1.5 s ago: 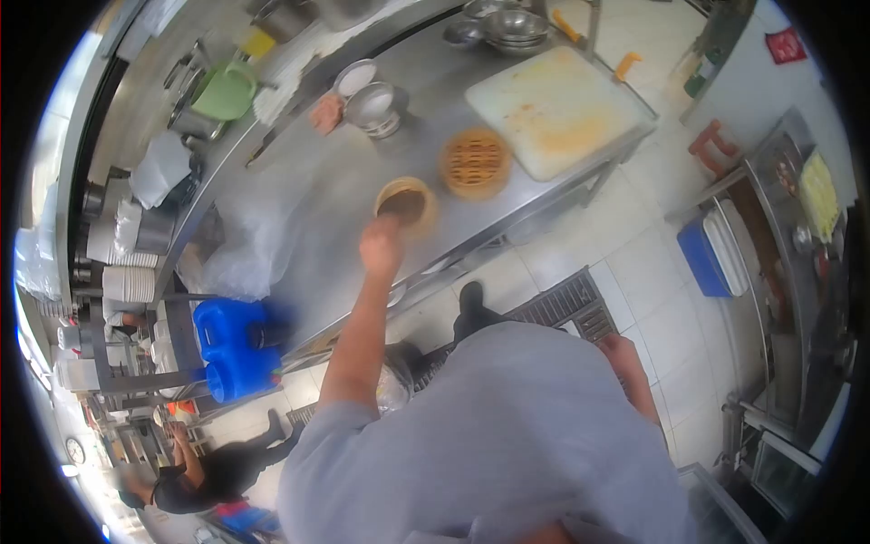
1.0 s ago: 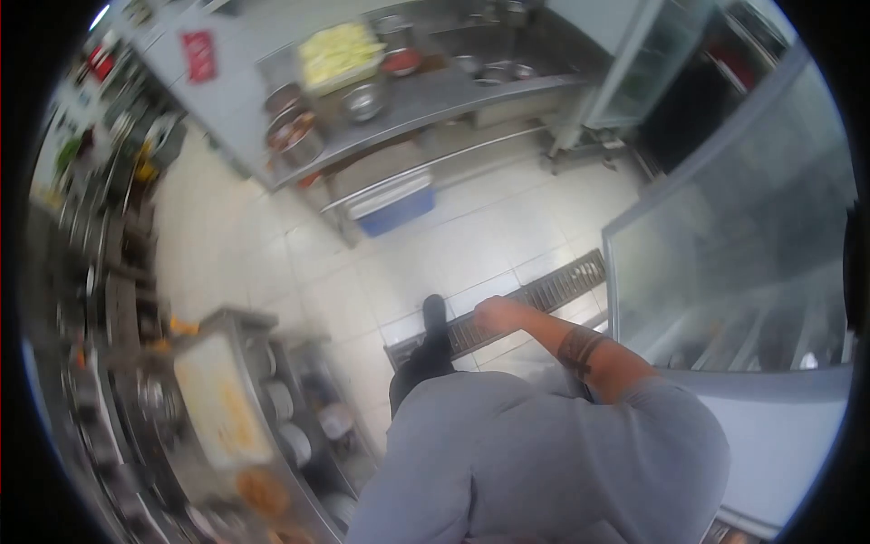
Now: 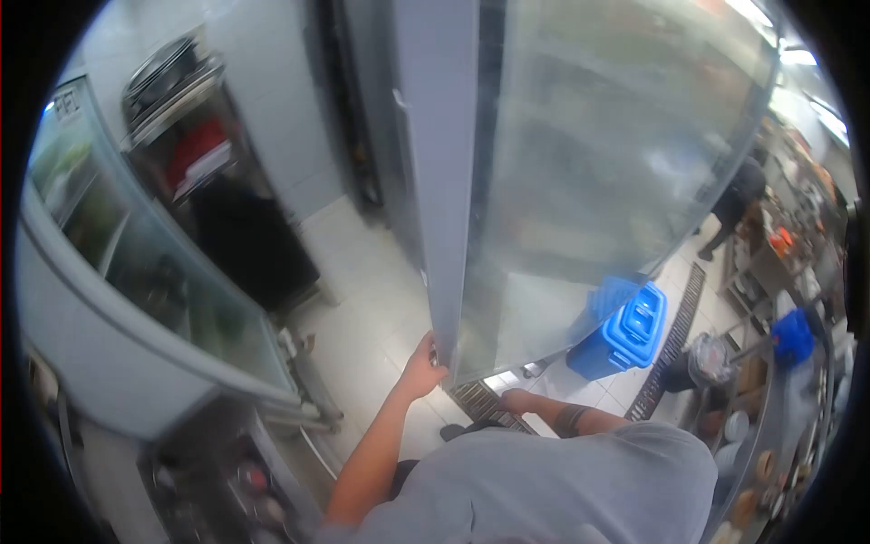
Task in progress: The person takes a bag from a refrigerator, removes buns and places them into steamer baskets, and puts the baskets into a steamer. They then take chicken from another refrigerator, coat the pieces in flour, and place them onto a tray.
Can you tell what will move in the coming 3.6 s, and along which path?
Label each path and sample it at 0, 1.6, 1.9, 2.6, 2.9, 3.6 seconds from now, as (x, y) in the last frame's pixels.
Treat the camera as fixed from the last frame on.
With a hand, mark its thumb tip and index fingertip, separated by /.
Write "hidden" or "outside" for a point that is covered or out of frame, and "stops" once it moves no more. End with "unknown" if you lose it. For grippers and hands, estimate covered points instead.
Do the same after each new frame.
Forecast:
glass refrigerator door: (598, 177) outside stops
left hand: (447, 360)/(439, 329) (389, 287)/(388, 289) (387, 283)/(387, 287) (398, 278)/(397, 278) (407, 280)/(406, 281) outside
right hand: (502, 410)/(501, 405) outside outside unknown

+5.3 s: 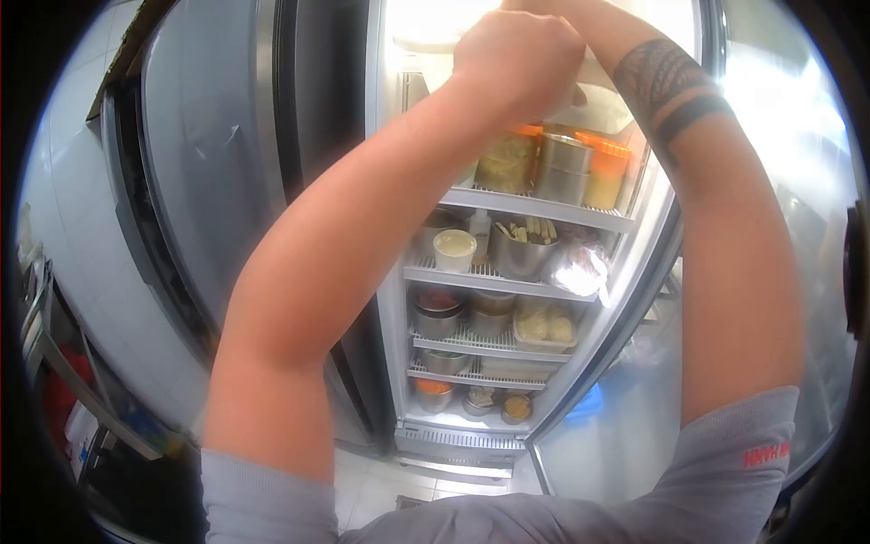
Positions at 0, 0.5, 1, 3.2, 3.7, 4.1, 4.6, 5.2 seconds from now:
glass refrigerator door: (795, 224) (795, 224) (795, 224) (795, 224) (516, 303) (553, 320) (668, 397) hidden
white plastic container: (598, 92) (452, 66) hidden hidden hidden hidden hidden hidden
clear plastic bun bag: hidden (531, 12) (789, 123) hidden outside outside (722, 468) (744, 437)
left hand: (573, 94)/(547, 70) (570, 91)/(549, 55) (565, 115)/(557, 103) (511, 386)/(550, 352) (403, 521)/(420, 486) (509, 504)/(504, 500) (721, 475)/(721, 460) (747, 431)/(747, 440)
right hand: outside outside (740, 164)/(786, 112) outside outside outside (730, 471)/(722, 471) (750, 441)/(752, 438)

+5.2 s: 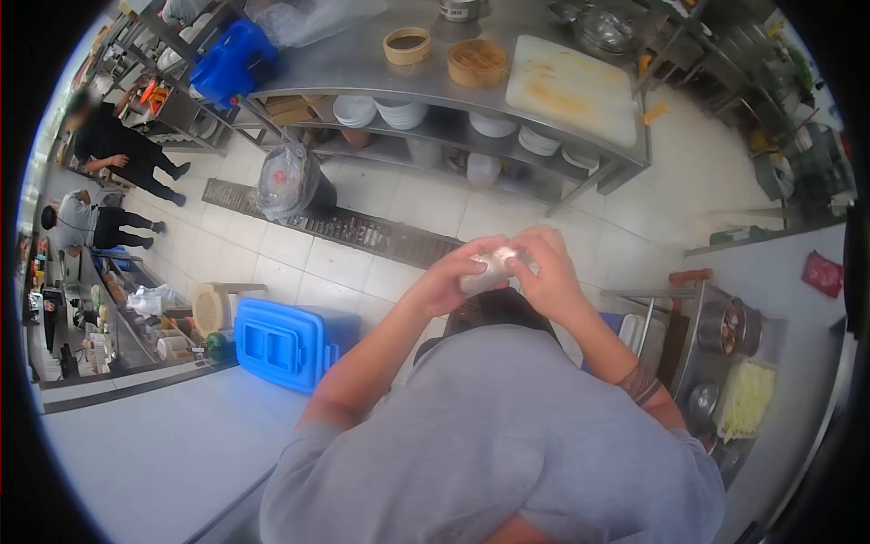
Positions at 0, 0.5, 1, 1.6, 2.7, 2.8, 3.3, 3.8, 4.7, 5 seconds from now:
clear plastic bun bag: (489, 268) (456, 103) (423, 45) (400, 27) (469, 21) (474, 11) (473, 2) outside (265, 152) (285, 166)
left hand: (481, 259)/(505, 238) (453, 95)/(459, 92) (429, 35)/(432, 37) (411, 18)/(415, 25) (462, 17)/(465, 15) (460, 12)/(463, 11) outside outside (266, 151)/(251, 151) (296, 165)/(291, 162)
right hand: (510, 263)/(510, 247) (477, 94)/(473, 96) (431, 44)/(433, 47) (403, 26)/(405, 25) (489, 12)/(490, 12) (491, 5)/(492, 5) outside outside (420, 60)/(427, 49) (386, 113)/(389, 108)

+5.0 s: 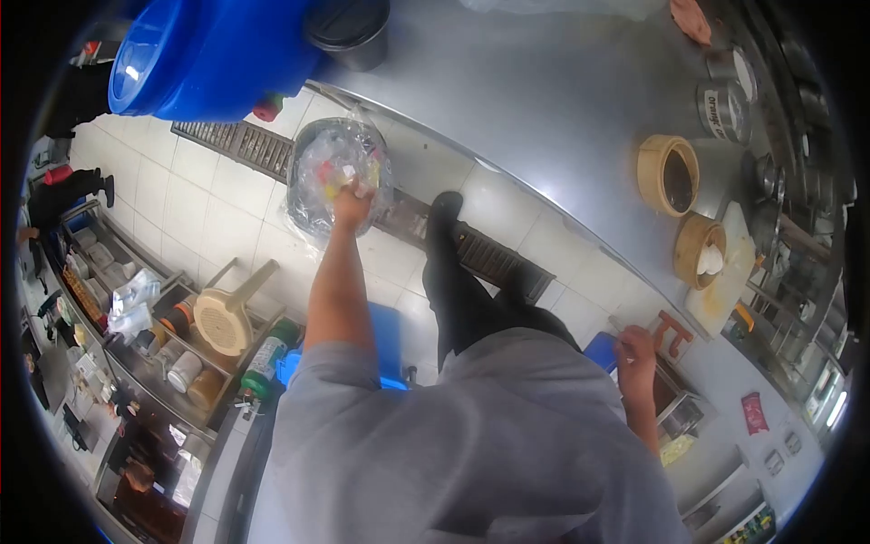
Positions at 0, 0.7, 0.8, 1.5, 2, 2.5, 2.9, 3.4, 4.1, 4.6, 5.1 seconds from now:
solid gray refrigerator door: hidden hidden hidden (335, 531) (335, 531) (335, 531) outside outside outside stops
left hand: (372, 191)/(356, 172) (569, 260)/(564, 253) (590, 315)/(586, 315) (557, 453)/(555, 449) (497, 510)/(497, 507) (442, 534)/(442, 531) outside outside outside outside outside
right hand: (619, 342)/(624, 332) (551, 451)/(551, 447) (536, 470)/(534, 467) (404, 497)/(394, 493) (434, 483)/(430, 476) outside outside outside outside outside outside

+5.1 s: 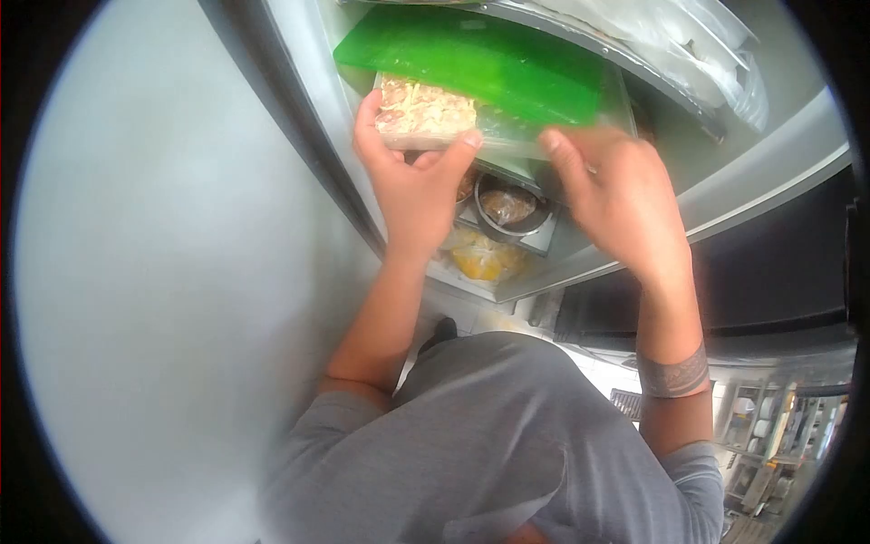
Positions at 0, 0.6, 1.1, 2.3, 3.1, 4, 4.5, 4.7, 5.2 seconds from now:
solid gray refrigerator door: (163, 258) (163, 258) (163, 258) (163, 258) (163, 258) (163, 258) (195, 287) (193, 294) (193, 294)
metal tray of chicken pieces: (483, 120) (475, 116) (472, 112) (481, 113) (477, 111) (519, 72) (523, 77) (523, 77) hidden
green plastic tray cover: (476, 65) (513, 26) (513, 26) (513, 26) (513, 26) (546, 57) (536, 60) (536, 60) hidden
strip of chicken pieces: hidden (485, 89) (485, 89) (489, 84) (511, 87) (649, 231) (605, 379) (615, 421) (663, 445)
left hand: (473, 133)/(384, 92) (478, 168)/(392, 126) (478, 169)/(387, 123) (477, 165)/(387, 116) (473, 163)/(379, 113) (461, 22)/(396, 7) (438, 350)/(431, 348) (444, 380)/(438, 379) (565, 377)/(558, 371)
right hand: (558, 141)/(568, 147) (475, 57)/(484, 76) (457, 54)/(462, 62) (461, 48)/(467, 62) (478, 54)/(497, 60) (649, 176)/(599, 174) (600, 355)/(592, 362) (610, 399)/(605, 407) (669, 428)/(666, 434)

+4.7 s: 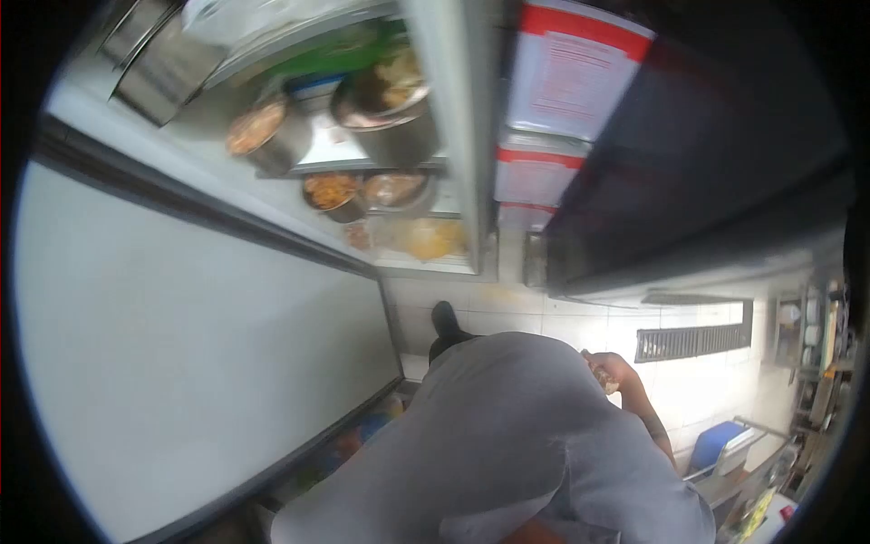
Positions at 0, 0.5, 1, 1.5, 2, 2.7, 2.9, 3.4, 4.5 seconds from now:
strip of chicken pieces: (602, 375) (671, 391) (747, 374) (772, 399) (799, 310) (818, 284) (824, 273) (827, 250) (833, 251)
single chicken piece: hidden hidden hidden (783, 449) (821, 350) (836, 310) (840, 291) (840, 271) (840, 262)
left hand: (421, 364)/(419, 364) (540, 335)/(534, 330) (749, 379)/(748, 373) (780, 401)/(774, 406) (804, 313)/(801, 313) (821, 286)/(818, 286) (826, 274)/(823, 274) (830, 250)/(828, 251) (836, 251)/(834, 251)
right hand: (586, 351)/(585, 361) (678, 371)/(675, 379) (763, 384)/(757, 377) (777, 454)/(776, 452) (818, 352)/(816, 348) (834, 306)/(833, 305) (839, 286)/(838, 287) (839, 271)/(838, 272) (837, 265)/(839, 266)

